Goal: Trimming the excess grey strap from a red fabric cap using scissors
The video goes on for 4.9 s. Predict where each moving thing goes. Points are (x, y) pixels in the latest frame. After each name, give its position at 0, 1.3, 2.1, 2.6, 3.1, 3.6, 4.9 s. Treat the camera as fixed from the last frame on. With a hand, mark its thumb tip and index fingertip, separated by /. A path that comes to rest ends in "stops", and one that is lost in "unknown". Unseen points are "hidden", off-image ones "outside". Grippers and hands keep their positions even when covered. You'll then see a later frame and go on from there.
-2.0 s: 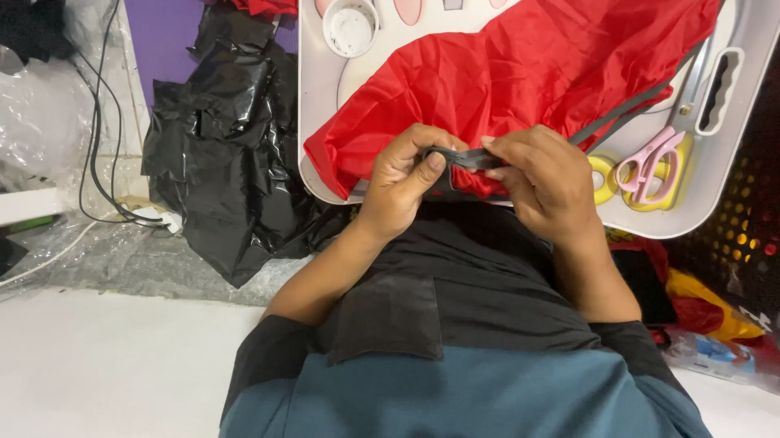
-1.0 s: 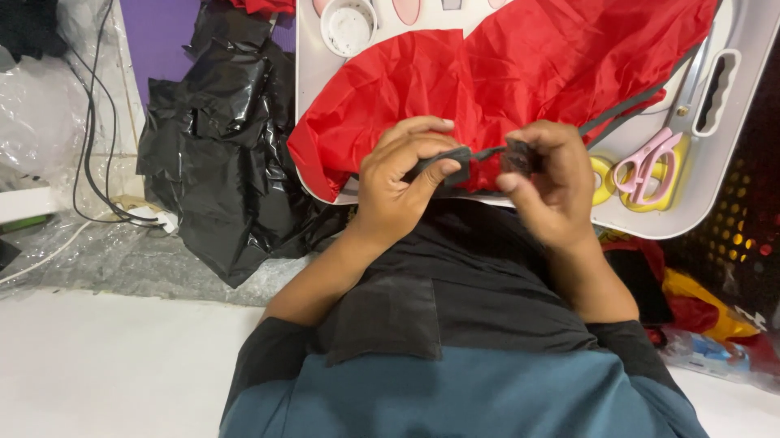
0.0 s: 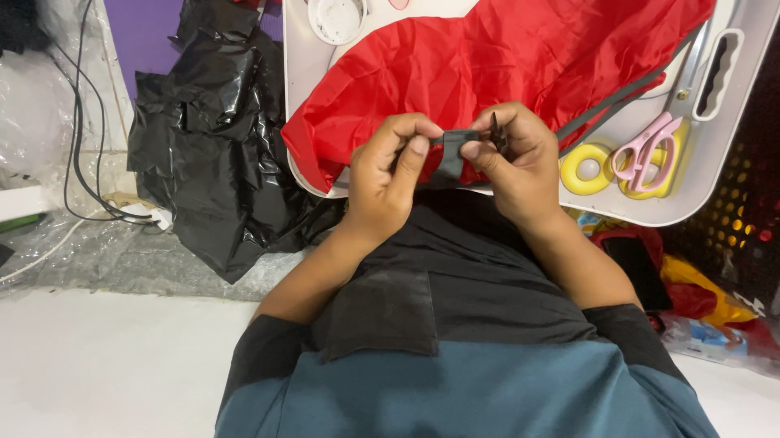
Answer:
small black thread snips: (497, 135) (477, 148) (473, 149) (479, 147) (504, 134) (479, 143) (473, 145)
left hand: (421, 137)/(440, 133) (445, 150)/(424, 128) (445, 150)/(420, 127) (445, 154)/(416, 129) (439, 149)/(410, 118) (434, 148)/(405, 112) (437, 147)/(428, 127)
right hand: (463, 144)/(474, 128) (475, 158)/(476, 127) (474, 154)/(473, 132) (479, 152)/(480, 128) (500, 146)/(504, 113) (478, 152)/(481, 126) (468, 155)/(476, 126)

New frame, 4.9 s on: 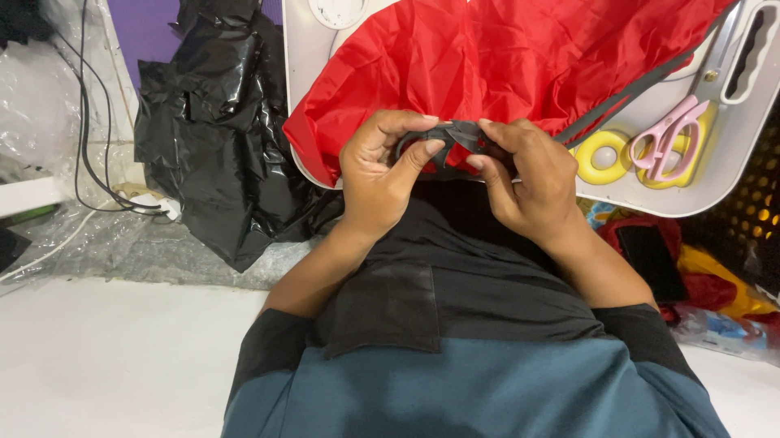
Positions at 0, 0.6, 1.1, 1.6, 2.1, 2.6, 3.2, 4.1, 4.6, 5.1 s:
small black thread snips: (478, 140) (479, 137) (492, 142) (480, 144) (476, 142) (473, 142) (472, 144) (507, 138) (492, 150) (493, 145)
left hand: (441, 142)/(431, 120) (440, 141)/(431, 119) (437, 139)/(422, 118) (439, 140)/(421, 121) (440, 145)/(425, 127) (442, 148)/(427, 130) (442, 147)/(428, 130) (448, 144)/(433, 126) (457, 140)/(437, 122) (448, 138)/(431, 132)
right hand: (472, 150)/(481, 119) (476, 151)/(483, 118) (481, 154)/(495, 121) (472, 158)/(490, 125) (470, 155)/(487, 124) (461, 154)/(480, 124) (459, 154)/(482, 128) (495, 149)/(510, 118) (480, 158)/(498, 131) (486, 156)/(495, 123)

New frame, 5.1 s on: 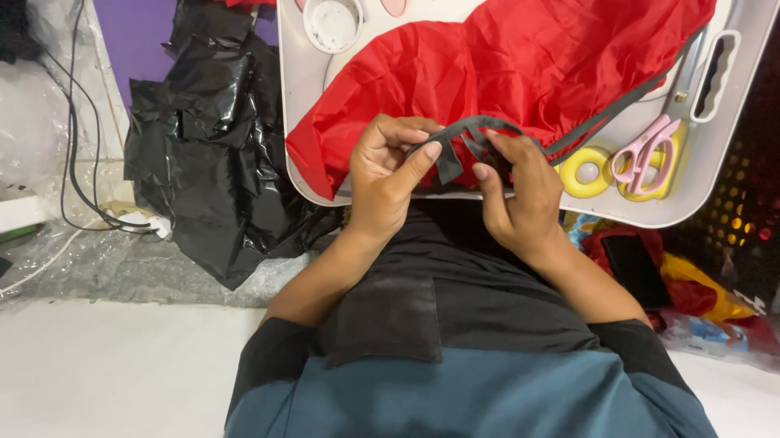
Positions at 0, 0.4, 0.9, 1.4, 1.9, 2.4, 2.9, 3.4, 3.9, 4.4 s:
red fabric cap with grey strap: (494, 78) (494, 77) (494, 77) (491, 78) (489, 81) (483, 77) (475, 82) (472, 84) stops
small black thread snips: (485, 151) (472, 153) (466, 151) (491, 152) (470, 149) (469, 145) (468, 152) (464, 150) (469, 149) (492, 150)
left hand: (442, 145)/(425, 139) (444, 152)/(427, 146) (444, 152)/(427, 146) (443, 151)/(426, 145) (442, 149)/(429, 140) (439, 149)/(417, 130) (430, 151)/(403, 126) (432, 153)/(405, 127) (430, 150)/(402, 124) (432, 151)/(400, 118)
right hand: (478, 161)/(487, 130) (462, 164)/(479, 133) (459, 163)/(474, 133) (481, 165)/(497, 133) (466, 164)/(481, 134) (472, 159)/(480, 128) (471, 166)/(477, 136) (471, 162)/(472, 133) (469, 156)/(473, 134) (488, 159)/(492, 125)

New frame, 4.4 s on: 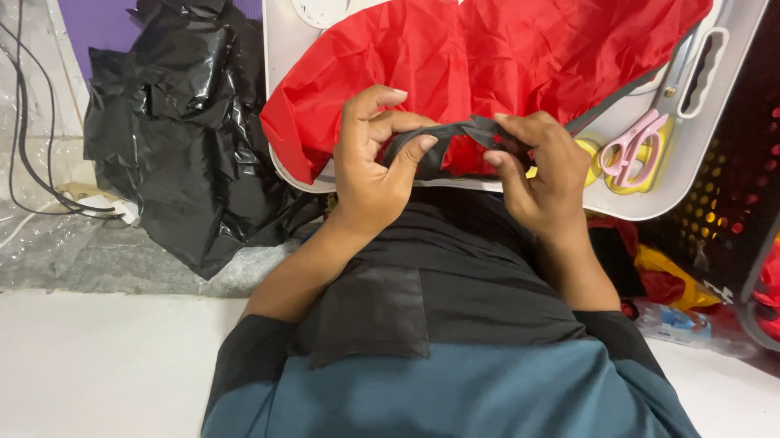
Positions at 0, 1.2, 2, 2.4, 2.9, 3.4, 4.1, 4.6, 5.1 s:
red fabric cap with grey strap: (478, 68) (482, 65) (483, 60) (480, 63) (543, 57) (617, 68) (621, 77) (611, 55) (609, 71)
small black thread snips: (494, 137) (485, 137) (481, 120) (466, 139) (510, 119) (622, 92) (572, 97) (618, 102) (620, 129)
left hand: (432, 134)/(401, 96) (445, 142)/(408, 86) (435, 132)/(443, 108) (421, 142)/(426, 129) (458, 123)/(465, 112) (513, 101)/(517, 69) (505, 74)/(499, 46) (551, 78)/(542, 56) (584, 97)/(580, 88)
right hand: (489, 146)/(495, 110) (479, 149)/(485, 124) (478, 137)/(484, 105) (459, 158)/(462, 126) (490, 138)/(493, 114) (566, 104)/(591, 86) (542, 122)/(550, 82) (599, 132)/(634, 58) (599, 155)/(639, 84)

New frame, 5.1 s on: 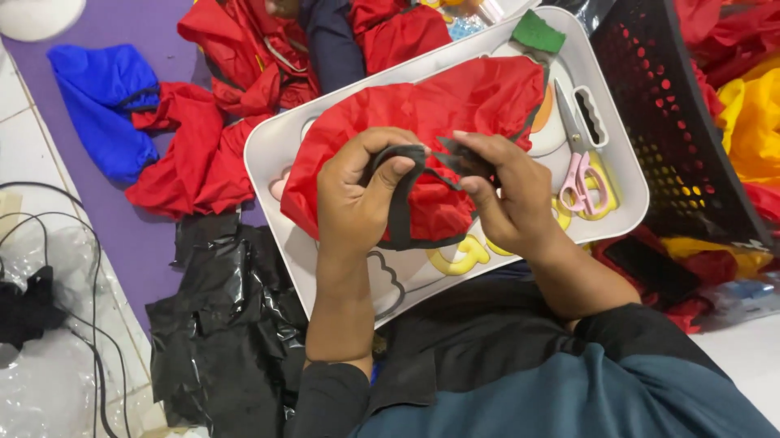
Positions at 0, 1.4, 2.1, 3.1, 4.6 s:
red fabric cap with grey strap: (420, 136) (451, 136) (428, 121) (439, 115) (447, 113)
small black thread snips: (463, 159) (423, 160) (472, 136) (480, 136) (455, 141)
left hand: (414, 155)/(416, 151) (380, 159)/(378, 144) (405, 135)/(419, 130) (423, 136)/(432, 135) (419, 131)/(425, 128)
right hand: (461, 180)/(456, 132) (435, 175)/(435, 147) (474, 149)/(470, 114) (480, 148)/(474, 114) (457, 155)/(449, 125)

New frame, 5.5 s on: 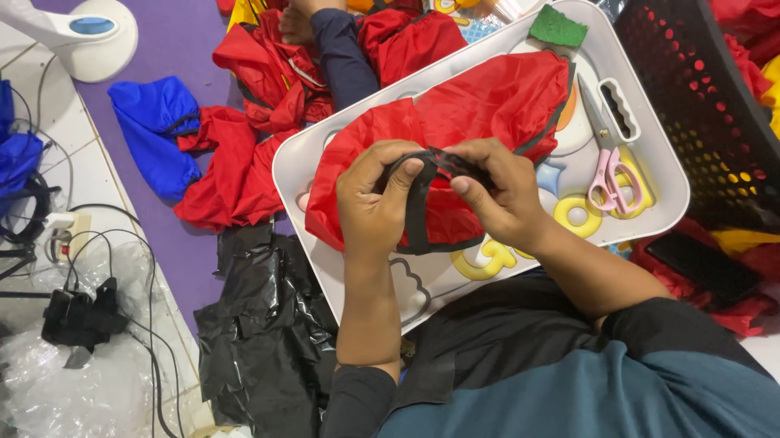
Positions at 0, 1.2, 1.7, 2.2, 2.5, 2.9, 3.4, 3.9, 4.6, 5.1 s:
small black thread snips: (455, 165) (459, 167) (455, 171) (460, 167) (459, 169) (474, 143) (488, 159) (500, 139) (512, 146) (536, 114)
left hand: (420, 156)/(426, 154) (422, 161)/(428, 163) (426, 162)/(431, 165) (433, 164)/(434, 167) (433, 163)/(437, 164) (434, 160)/(441, 160) (441, 166)/(440, 160) (428, 164)/(447, 170) (453, 181)/(454, 167) (449, 173)/(450, 166)
right hand: (453, 179)/(445, 152) (453, 178)/(450, 151) (450, 181)/(446, 151) (451, 176)/(453, 151) (450, 182)/(450, 152) (485, 157)/(465, 122) (452, 183)/(451, 153) (472, 151)/(463, 148) (470, 151)/(470, 143) (510, 120)/(497, 120)

